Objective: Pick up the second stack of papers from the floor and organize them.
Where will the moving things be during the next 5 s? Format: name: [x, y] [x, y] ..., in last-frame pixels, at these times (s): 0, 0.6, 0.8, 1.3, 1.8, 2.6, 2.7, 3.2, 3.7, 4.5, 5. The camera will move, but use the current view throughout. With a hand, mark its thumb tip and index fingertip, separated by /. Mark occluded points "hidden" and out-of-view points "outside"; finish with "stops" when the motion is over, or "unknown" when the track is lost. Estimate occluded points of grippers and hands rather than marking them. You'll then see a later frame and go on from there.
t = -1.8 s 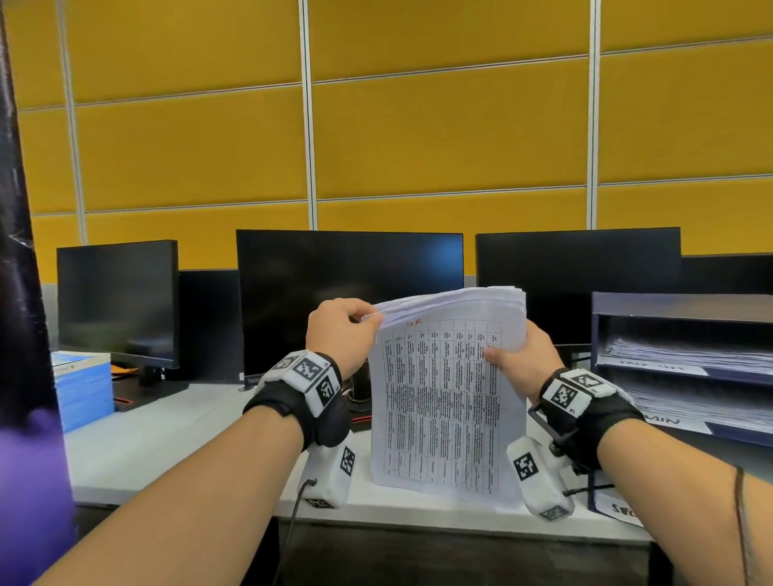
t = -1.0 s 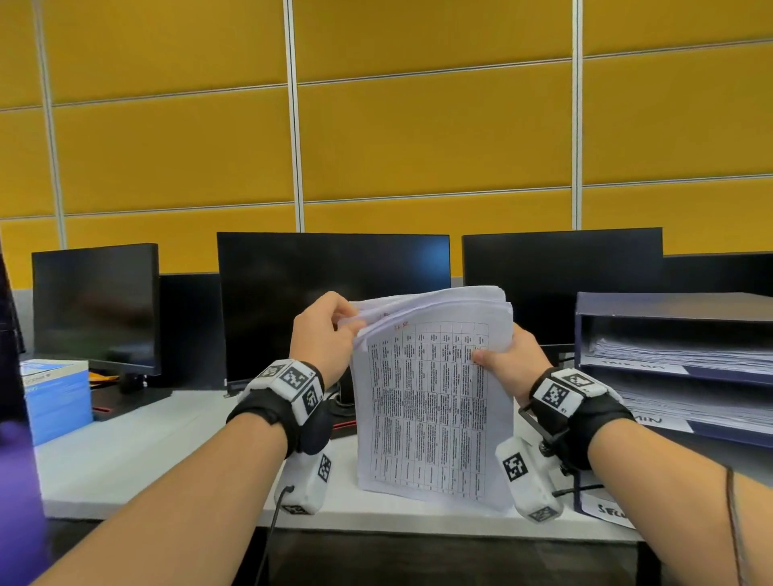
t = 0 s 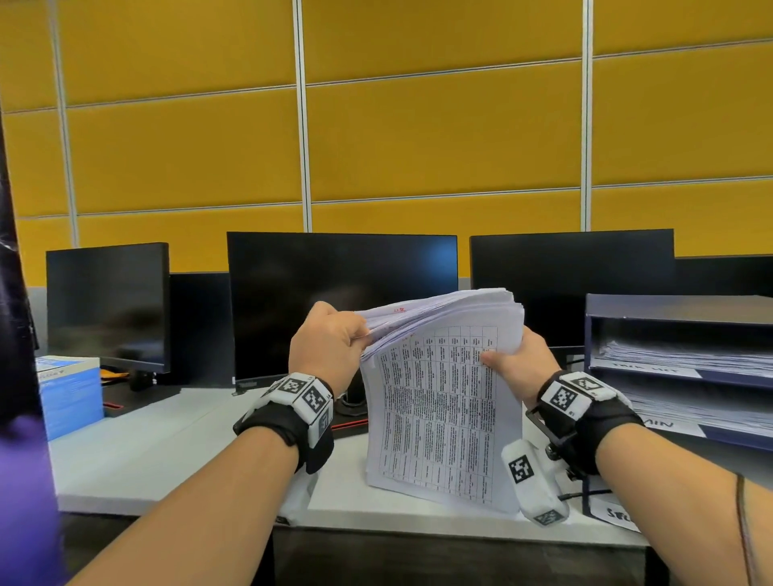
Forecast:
stack of printed papers: [443, 401] [445, 402] [445, 402] [447, 403] [447, 404] [447, 404] [446, 404] [447, 406] [445, 406] [463, 402] [441, 401]
thin bundle of printed sheets: hidden hidden hidden hidden hidden [375, 344] [372, 344] [364, 353] [355, 360] [307, 362] hidden
left hand: [372, 331]/[364, 334] [371, 330]/[372, 331] [371, 333]/[372, 326] [367, 345]/[371, 346] [377, 345]/[379, 342] [354, 333]/[355, 322] [350, 334]/[353, 324] [326, 329]/[322, 322] [338, 329]/[330, 326] [263, 309]/[258, 324] [375, 324]/[372, 315]
right hand: [483, 357]/[486, 334] [483, 356]/[486, 333] [485, 356]/[487, 333] [488, 357]/[491, 335] [488, 358]/[489, 336] [489, 360]/[485, 342] [487, 361]/[484, 343] [488, 358]/[485, 344] [494, 353]/[497, 340] [511, 351]/[516, 337] [492, 350]/[493, 336]

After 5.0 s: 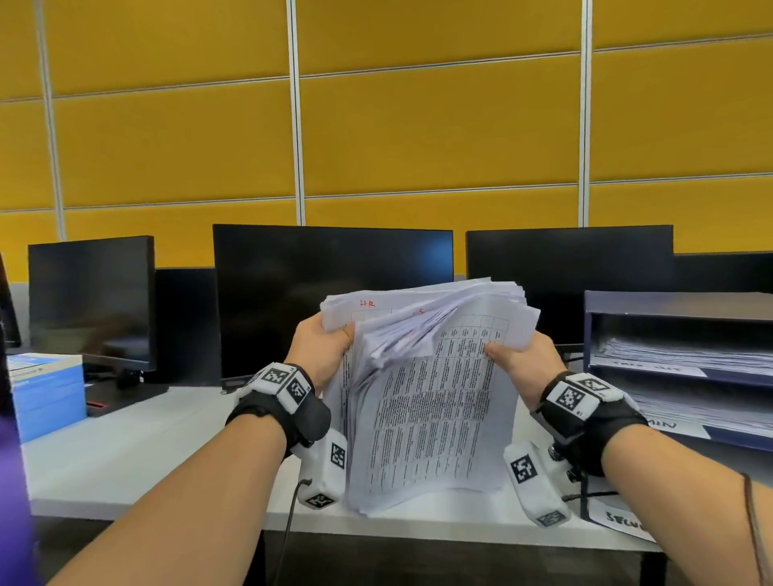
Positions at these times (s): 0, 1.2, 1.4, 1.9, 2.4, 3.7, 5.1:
stack of printed papers: [435, 401] [421, 388] [420, 392] [424, 397] [424, 399] [434, 394] [434, 395]
left hand: [366, 321]/[363, 311] [387, 327]/[373, 332] [370, 316]/[360, 319] [382, 328]/[343, 312] [382, 326]/[364, 325] [390, 332]/[376, 317] [354, 350]/[316, 328]
right hand: [488, 347]/[489, 333] [455, 351]/[468, 321] [464, 354]/[477, 324] [470, 349]/[509, 286] [469, 344]/[484, 288] [478, 384]/[482, 356] [482, 382]/[480, 356]

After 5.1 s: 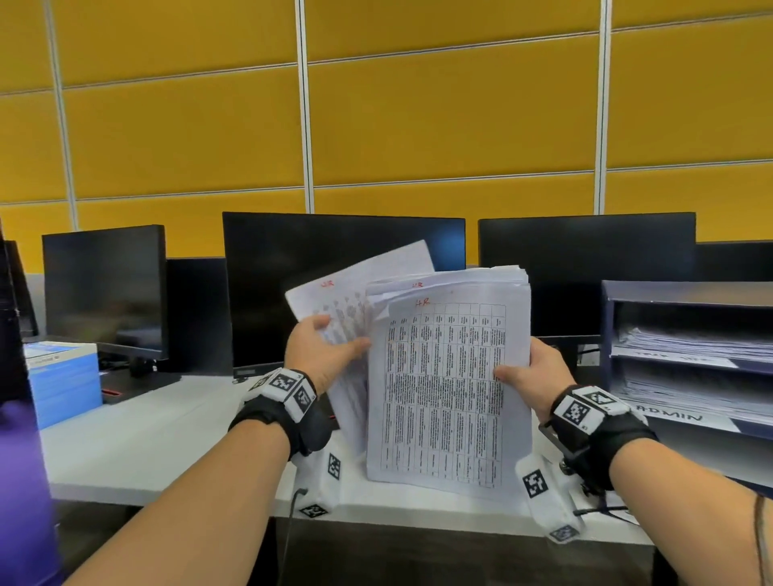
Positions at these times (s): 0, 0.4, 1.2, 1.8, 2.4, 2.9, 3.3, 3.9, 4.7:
stack of printed papers: [447, 384] [485, 384] [440, 400] [441, 390] [436, 383] [436, 369] [434, 382] stops
thin bundle of printed sheets: [355, 332] [340, 367] [434, 415] hidden hidden hidden hidden hidden hidden
left hand: [366, 339]/[327, 317] [277, 346]/[287, 339] [371, 328]/[347, 317] [381, 320]/[378, 330] [375, 321]/[361, 326] [375, 317]/[366, 315] [382, 301]/[370, 312] [388, 315]/[359, 300] [389, 295]/[371, 316]
right hand: [497, 372]/[495, 345] [529, 364]/[529, 353] [483, 369]/[484, 354] [488, 354]/[484, 341] [488, 303]/[476, 309] [487, 325]/[492, 302] [480, 333]/[501, 313] [476, 340]/[511, 289] [480, 334]/[513, 287]

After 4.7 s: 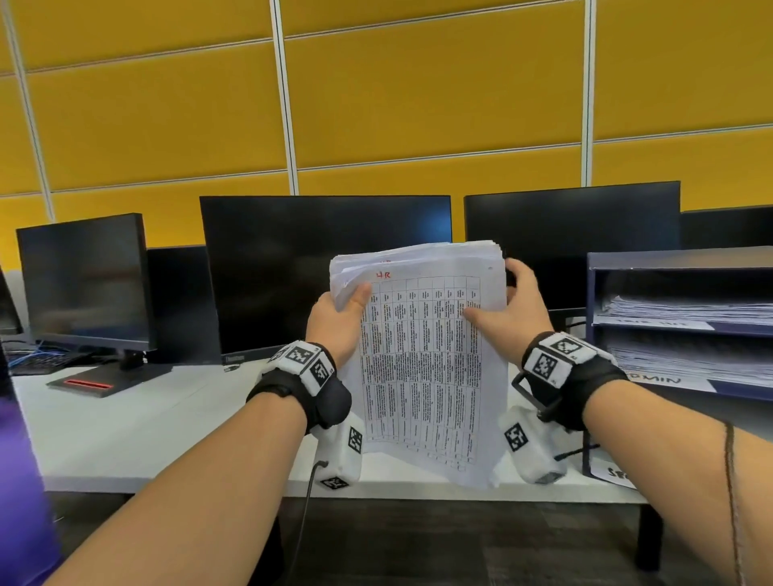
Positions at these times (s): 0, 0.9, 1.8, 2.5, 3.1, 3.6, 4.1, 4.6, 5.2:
stack of printed papers: [422, 360] [421, 351] [423, 352] [417, 349] [416, 348] [414, 346] [420, 349] [427, 350] [431, 353]
left hand: [372, 274]/[355, 296] [364, 294]/[360, 317] [356, 299]/[357, 326] [352, 303]/[353, 321] [348, 303]/[351, 318] [348, 301]/[350, 315] [369, 324]/[358, 325] [375, 323]/[361, 329] [376, 336]/[366, 344]
right hand: [465, 309]/[497, 261] [462, 334]/[469, 312] [463, 422]/[477, 372] [492, 426]/[479, 403] [471, 424]/[487, 423] [466, 416]/[474, 390] [468, 424]/[476, 387] [472, 398]/[475, 367] [474, 410]/[484, 383]

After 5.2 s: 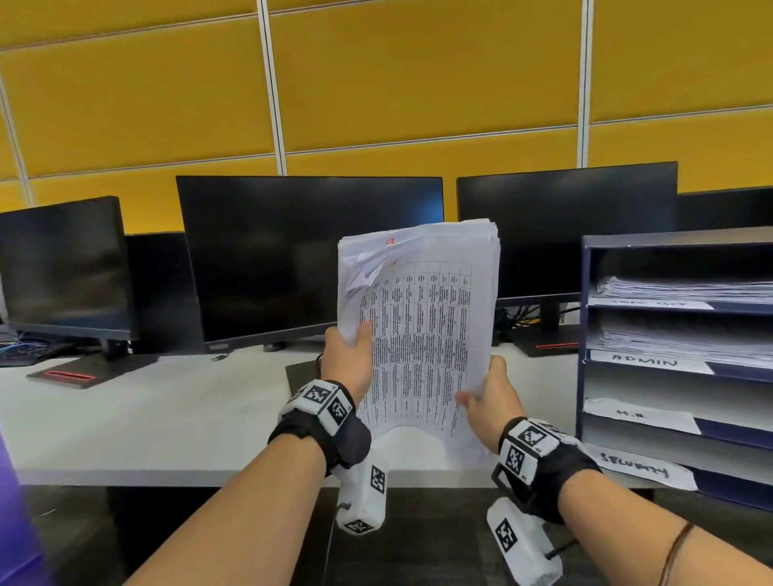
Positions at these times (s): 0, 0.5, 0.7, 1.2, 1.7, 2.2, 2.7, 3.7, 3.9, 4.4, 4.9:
stack of printed papers: [420, 338] [420, 331] [420, 333] [435, 320] [707, 455] outside outside outside [766, 449] [751, 437] outside
left hand: [363, 322]/[353, 330] [361, 372]/[355, 371] [361, 375]/[359, 378] [365, 363]/[350, 350] [556, 483]/[541, 447] outside/[673, 580] outside [648, 432]/[604, 397] [637, 415]/[607, 396] [644, 413]/[591, 414] [667, 532]/[633, 483]
right hand: [464, 396]/[476, 369] [466, 393]/[481, 371] [461, 407]/[481, 382] [520, 384]/[527, 359] outside outside outside outside outside outside outside

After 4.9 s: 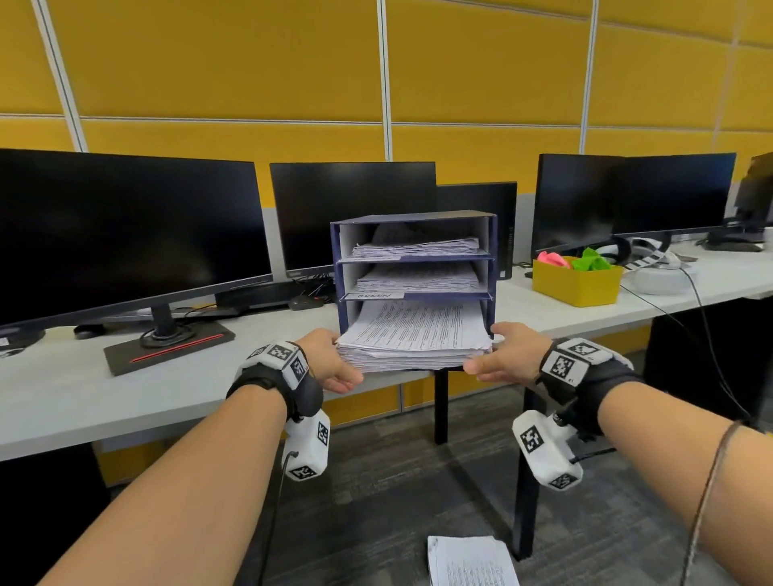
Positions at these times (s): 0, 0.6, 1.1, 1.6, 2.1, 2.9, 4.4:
stack of printed papers: [415, 333] [413, 326] [414, 318] stops
left hand: [360, 383]/[354, 365] [359, 352]/[355, 336] [374, 327]/[364, 322] [374, 326]/[350, 317] [374, 322]/[358, 320] [359, 332]/[366, 338] [362, 334]/[359, 316]
right hand: [469, 373]/[489, 334] [463, 358]/[476, 337] [463, 331]/[470, 333] [461, 329]/[471, 329] [464, 338]/[465, 339] [479, 358]/[461, 312] [470, 353]/[468, 338]

